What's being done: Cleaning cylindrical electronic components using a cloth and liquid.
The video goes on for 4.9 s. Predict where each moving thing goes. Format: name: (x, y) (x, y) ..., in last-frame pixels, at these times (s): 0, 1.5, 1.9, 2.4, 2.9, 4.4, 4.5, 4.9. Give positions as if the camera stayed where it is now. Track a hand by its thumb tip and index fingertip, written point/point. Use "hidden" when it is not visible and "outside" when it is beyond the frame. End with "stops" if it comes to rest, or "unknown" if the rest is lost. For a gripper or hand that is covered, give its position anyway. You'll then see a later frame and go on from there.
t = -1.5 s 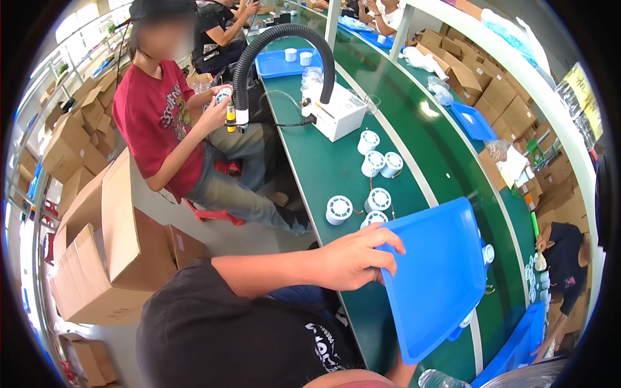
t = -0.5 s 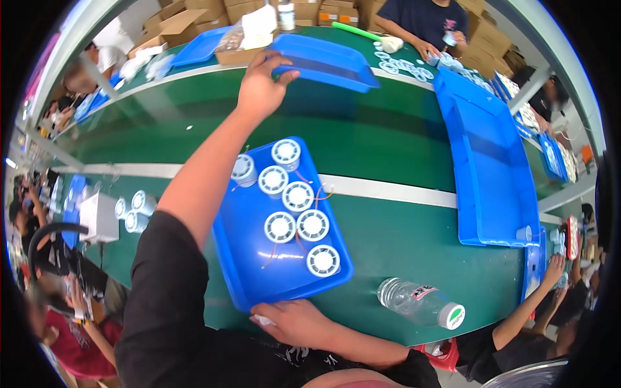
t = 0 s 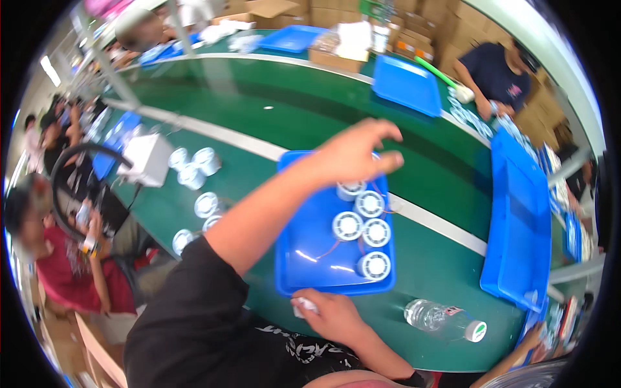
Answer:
white cleaning cloth: (304, 307) (297, 336) (294, 326) (297, 331) (312, 341) (308, 358) (312, 349) (309, 359)
left hand: (396, 164)/(394, 141) (300, 316)/(326, 322) (284, 288)/(324, 298) (282, 304)/(326, 307) (292, 335)/(301, 301) (336, 336)/(367, 334) (316, 329)/(352, 330) (305, 303)/(353, 333)
right hand: (299, 306)/(299, 297) (320, 338)/(307, 313) (305, 326)/(303, 304) (316, 334)/(327, 304) (322, 352)/(341, 317) (319, 363)/(325, 346) (336, 353)/(340, 337) (329, 374)/(321, 357)

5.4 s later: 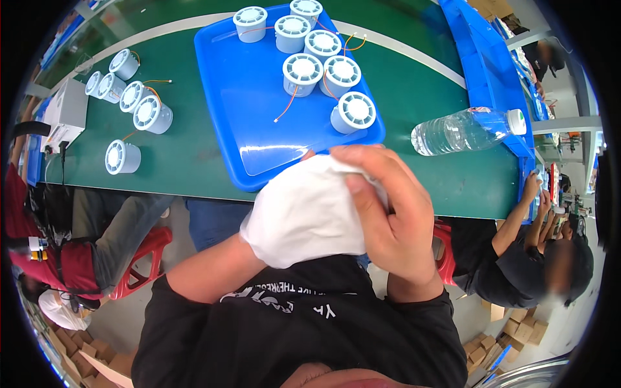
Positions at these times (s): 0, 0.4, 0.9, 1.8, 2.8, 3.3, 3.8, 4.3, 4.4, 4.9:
white cleaning cloth: (309, 211) (323, 193) (285, 167) (255, 151) (274, 141) (278, 142) (286, 144) (332, 183) (352, 215) (382, 219)
clear plastic bottle: (467, 131) (467, 131) (464, 132) (384, 168) (385, 173) (380, 180) (460, 132) stops
left hand: (299, 151)/(353, 157) (292, 141)/(356, 151) (239, 123)/(310, 107) (215, 117)/(274, 91) (233, 100)/(305, 86) (237, 100)/(307, 86) (250, 97)/(311, 90) (318, 125)/(372, 156) (357, 160)/(387, 197) (273, 50)/(282, 27)
right hand: (354, 183)/(340, 156) (401, 165)/(424, 123) (447, 135)/(468, 117) (405, 218)/(419, 155) (404, 222)/(418, 161) (396, 229)/(410, 171) (435, 135)/(456, 114) (426, 203)/(420, 164) (387, 220)/(374, 180) (396, 211)/(381, 194)

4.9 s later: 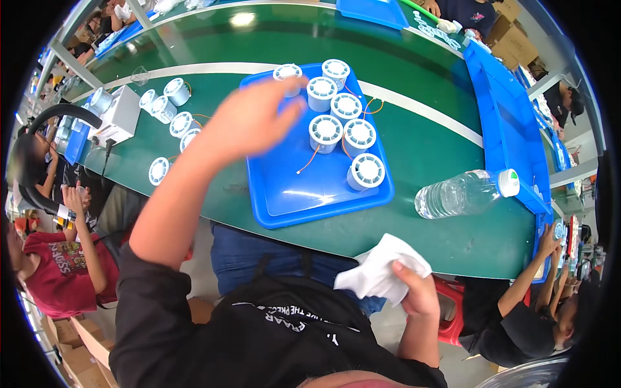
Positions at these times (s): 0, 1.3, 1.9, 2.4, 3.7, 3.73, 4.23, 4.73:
white cleaning cloth: (382, 271) (366, 205) (324, 208) (329, 194) (320, 208) (317, 208) (373, 187) (349, 238)
pale blue cylindrical component: (287, 79) (309, 184) (298, 209) (329, 223) hidden hidden (319, 216) (310, 223)
left hand: (298, 110)/(308, 88) (306, 214)/(305, 159) (308, 234)/(299, 200) (320, 253)/(317, 195) (320, 231)/(312, 180) (319, 228)/(310, 179) (308, 240)/(295, 193) (293, 233)/(292, 230)
right hand: (396, 264)/(385, 247) (398, 191)/(369, 170) (309, 239)/(310, 202) (348, 202)/(330, 191) (323, 230)/(317, 194) (321, 231)/(313, 196) (381, 183)/(377, 178) (372, 222)/(330, 220)

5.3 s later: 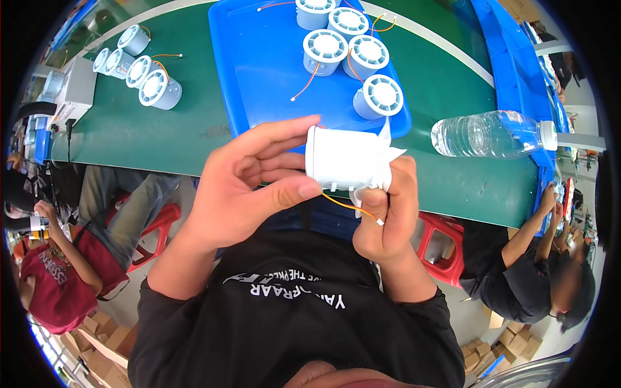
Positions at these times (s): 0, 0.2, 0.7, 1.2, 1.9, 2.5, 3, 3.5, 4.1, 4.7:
white cleaning cloth: (385, 160) (367, 183) (378, 142) (381, 171) (399, 179) (399, 167) (382, 142) (371, 155) (365, 172) (395, 162)
pale blue cylindrical component: (344, 159) (342, 163) (339, 156) (343, 152) (365, 161) (363, 149) (321, 127) (199, 171) (157, 146) (117, 120)
pale blue cylindrical component: (324, 51) (324, 51) (324, 51) (324, 51) (324, 51) (324, 51) (324, 51) (324, 51) (324, 51) (320, 91)
left hand: (317, 190)/(314, 118) (311, 196)/(323, 132) (326, 189)/(317, 123) (314, 177)/(310, 117) (332, 195)/(330, 120) (334, 182)/(334, 112) (300, 166)/(291, 91) (182, 205)/(182, 142) (187, 74)/(168, 41) (316, 113)/(304, 68)
right hand: (363, 187)/(364, 173) (383, 148)/(357, 163) (357, 184)/(366, 166) (366, 189)/(366, 169) (386, 191)/(381, 172) (377, 180)/(380, 162) (424, 104)/(388, 82) (415, 141)/(375, 114) (389, 171)/(363, 142) (416, 168)/(396, 134)

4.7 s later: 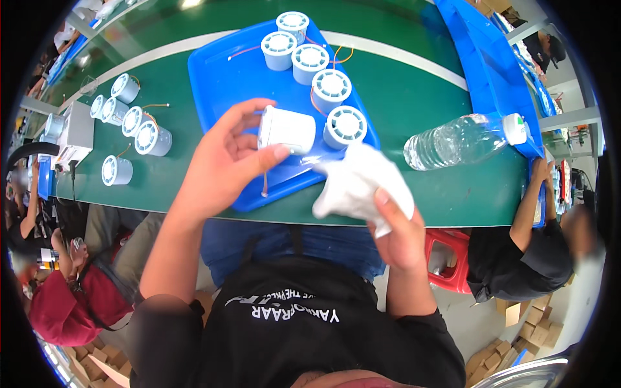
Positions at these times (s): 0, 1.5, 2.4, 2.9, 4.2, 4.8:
white cleaning cloth: (364, 186) (358, 157) (363, 169) (367, 179) (352, 195) (357, 203)
pale blue cylindrical component: (287, 131) (319, 177) (303, 201) (297, 197) (299, 213) (304, 217)
left hand: (285, 152)/(273, 111) (314, 210)/(296, 146) (295, 226)/(281, 186) (288, 218)/(276, 187) (275, 248)/(288, 184) (284, 252)/(293, 189)
right hand: (382, 189)/(365, 159) (331, 166)/(322, 151) (346, 176)/(338, 164) (345, 194)/(336, 170) (342, 221)/(323, 188) (337, 231)/(331, 180)

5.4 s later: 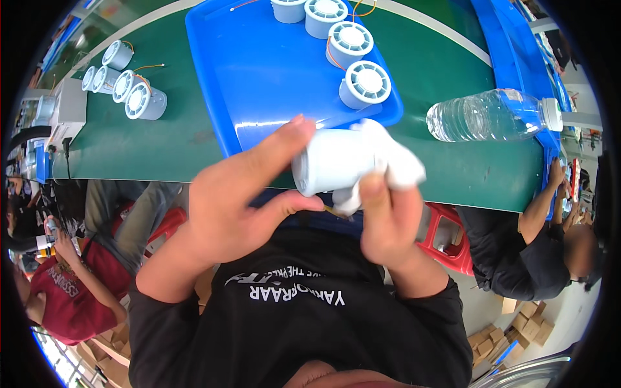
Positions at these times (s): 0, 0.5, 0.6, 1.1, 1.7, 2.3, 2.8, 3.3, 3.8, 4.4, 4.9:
white cleaning cloth: (390, 160) (402, 173) (374, 162) (395, 175) (387, 156) (371, 137) (363, 161) (340, 191) (353, 193) (337, 152) (349, 146)
pale blue cylindrical component: (335, 161) (342, 169) (336, 166) (337, 163) (305, 167) (259, 162) (120, 153) (112, 148) stops
pale blue cylindrical component: (365, 84) (365, 84) (365, 84) (365, 84) (365, 84) (365, 84) (365, 84) (365, 84) (364, 103) (288, 150) (319, 200)
left hand: (311, 203)/(313, 129) (311, 219)/(313, 126) (292, 193)/(328, 139) (314, 203)/(306, 123) (278, 188)/(270, 130) (236, 192)/(188, 115) (115, 173)/(104, 137) (252, 86)/(278, 39) (340, 107)/(382, 82) (315, 185)/(292, 120) (332, 235)/(309, 156)
right hand: (366, 178)/(356, 142) (375, 183)/(371, 143) (374, 150)/(346, 141) (349, 192)/(367, 143) (442, 135)/(392, 110) (400, 155)/(354, 113) (406, 147)/(369, 126) (365, 181)/(324, 161) (390, 176)/(350, 162) (320, 214)/(314, 152) (345, 168)/(317, 160)

